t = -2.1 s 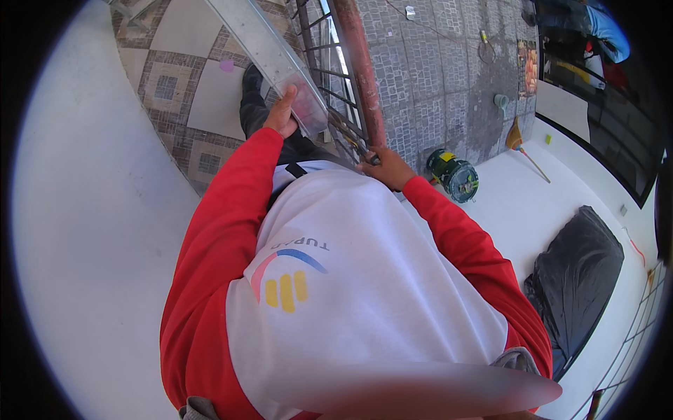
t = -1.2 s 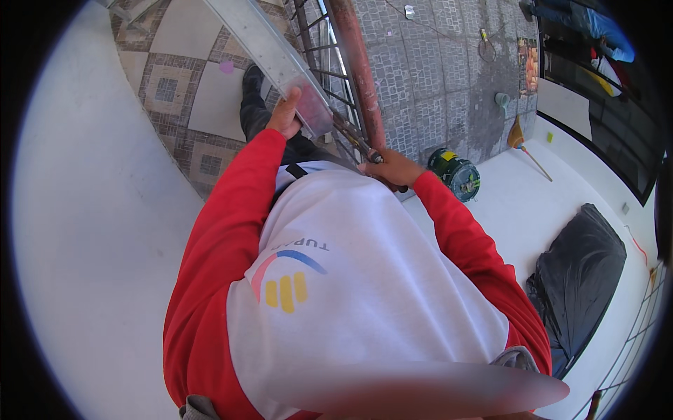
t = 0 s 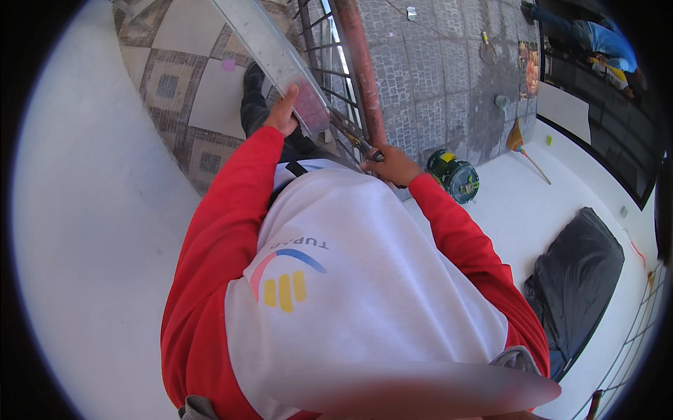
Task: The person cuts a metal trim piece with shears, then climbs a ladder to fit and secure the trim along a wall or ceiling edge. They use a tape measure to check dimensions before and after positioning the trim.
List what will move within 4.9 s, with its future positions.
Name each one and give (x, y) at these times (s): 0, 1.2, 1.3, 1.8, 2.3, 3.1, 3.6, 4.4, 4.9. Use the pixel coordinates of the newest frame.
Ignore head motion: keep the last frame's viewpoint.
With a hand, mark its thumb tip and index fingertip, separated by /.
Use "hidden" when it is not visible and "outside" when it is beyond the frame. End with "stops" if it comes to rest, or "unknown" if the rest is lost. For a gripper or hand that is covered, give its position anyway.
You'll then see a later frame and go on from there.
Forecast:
galvanized metal trim channel: (265, 42) (238, 61) (236, 61) (234, 64) (232, 67) (231, 69) (228, 67) (219, 68) (216, 69)
metal shears: (357, 141) (329, 135) (327, 135) (326, 131) (321, 139) (327, 136) (322, 128) (312, 126) (309, 128)
left hand: (291, 85)/(301, 80) (253, 97)/(261, 95) (253, 96)/(260, 93) (251, 98)/(259, 97) (247, 104)/(255, 102) (247, 105)/(256, 102) (249, 109)/(255, 104) (241, 112)/(248, 103) (238, 114)/(246, 106)
right hand: (359, 169)/(367, 156) (342, 164)/(353, 149) (338, 164)/(350, 149) (344, 151)/(358, 145) (329, 163)/(344, 150) (340, 155)/(349, 146) (339, 145)/(356, 136) (327, 140)/(342, 127) (325, 147)/(339, 131)

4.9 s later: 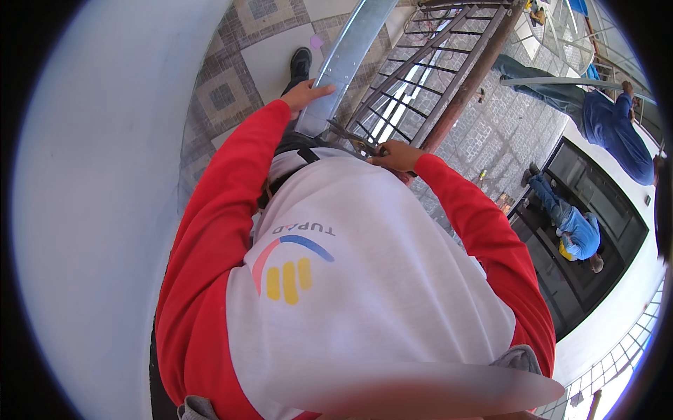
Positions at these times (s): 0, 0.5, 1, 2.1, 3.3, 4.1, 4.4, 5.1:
galvanized metal trim channel: (351, 46) (353, 47) (354, 47) (358, 42) (361, 43) (362, 40) stops
right hand: (368, 165)/(379, 162) (373, 158)/(382, 149) (374, 156)/(386, 151) (372, 157)/(385, 149) (363, 158)/(376, 151) (366, 160)/(378, 155) (361, 153)/(376, 152) (362, 153)/(378, 154)

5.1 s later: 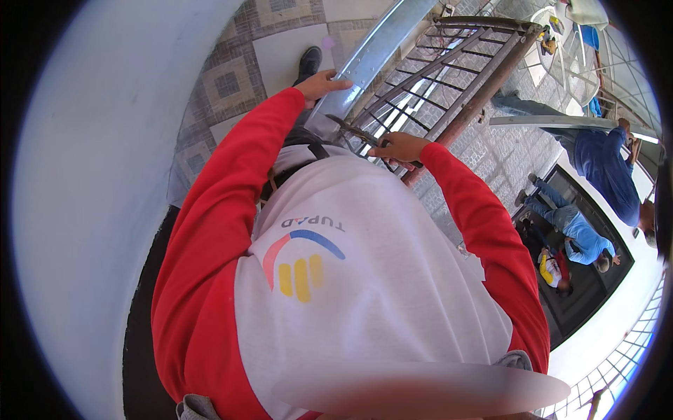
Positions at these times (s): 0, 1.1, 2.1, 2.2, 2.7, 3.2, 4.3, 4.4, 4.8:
right hand: (368, 156)/(383, 159) (365, 156)/(382, 160) (362, 159)/(375, 152) (363, 159)/(376, 154) (364, 155)/(378, 149) (361, 151)/(378, 146) (367, 152)/(384, 151) stops

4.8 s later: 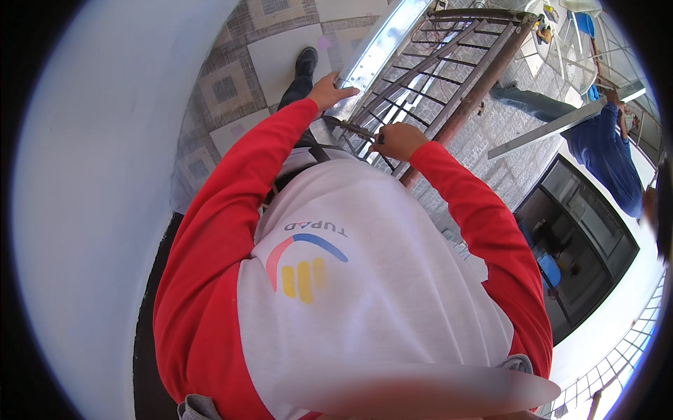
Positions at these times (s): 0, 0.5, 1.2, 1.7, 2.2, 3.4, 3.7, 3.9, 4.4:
galvanized metal trim channel: (383, 44) (392, 56) (427, 44) (420, 45) (421, 43) (424, 46) (428, 45) (425, 46) (431, 44)
metal shears: (361, 131) (379, 149) (383, 200) (392, 201) (384, 190) (383, 196) (388, 193) (379, 198) (377, 197)
left hand: (358, 93)/(344, 74) (375, 98)/(365, 86) (404, 104)/(393, 92) (400, 106)/(387, 92) (401, 107)/(387, 90) (401, 107)/(394, 101) stops
right hand: (371, 153)/(385, 147) (390, 166)/(404, 171) (374, 215)/(376, 211) (386, 208)/(378, 221) (376, 202)/(375, 210) (377, 209)/(389, 208) (380, 206)/(387, 205) (374, 209)/(383, 207) (373, 211)/(380, 211)

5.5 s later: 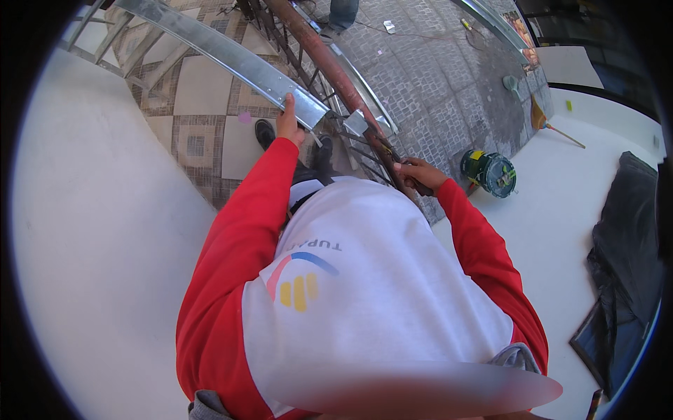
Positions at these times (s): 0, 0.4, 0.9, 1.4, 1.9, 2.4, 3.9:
galvanized metal trim channel: (223, 50) (213, 56) (191, 69) (158, 81) (132, 84) (132, 85) (133, 89)
metal shears: (394, 157) (407, 162) (377, 141) (357, 124) (309, 55) outside outside
left hand: (288, 94)/(294, 96) (267, 102)/(281, 98) (231, 117)/(248, 107) (195, 148)/(207, 147) (160, 179)/(171, 179) (160, 182)/(168, 184) (165, 173)/(178, 176)
right hand: (398, 168)/(397, 172) (403, 169)/(404, 175) (378, 164)/(386, 143) (359, 140)/(349, 132) (286, 64)/(288, 64) outside (139, 12)/(142, 17)

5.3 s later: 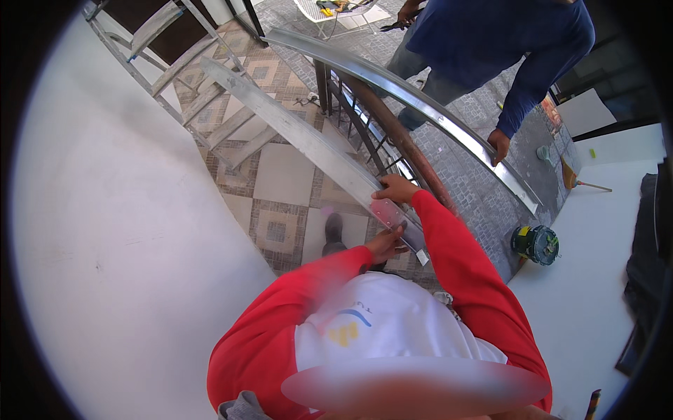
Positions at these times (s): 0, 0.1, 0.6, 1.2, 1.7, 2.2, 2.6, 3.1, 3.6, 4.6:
galvanized metal trim channel: (310, 144) (316, 139) (354, 145) (351, 154) (359, 151) (360, 147) (331, 135) stops
galvanized metal trim channel: (421, 103) (421, 103) (421, 103) (421, 103) (421, 103) (421, 103) (421, 103) (371, 114) (352, 91) (328, 59)
left hand: (401, 228)/(406, 226) (392, 236)/(392, 228) (349, 143)/(351, 119) (335, 143)/(349, 129) (339, 142)/(359, 135) (380, 120)/(399, 107) (374, 13)/outside (352, 98)/(353, 87) (332, 80)/(332, 78) (300, 50)/(299, 49)
right hand: (373, 197)/(378, 187) (385, 196)/(392, 184) (426, 184)/(426, 170) (425, 182)/(425, 174) (428, 184)/(429, 182) (428, 191)/(435, 181) (427, 199)/(440, 186) (411, 222)/(420, 215) (414, 226)/(421, 220) (403, 225)/(409, 224)

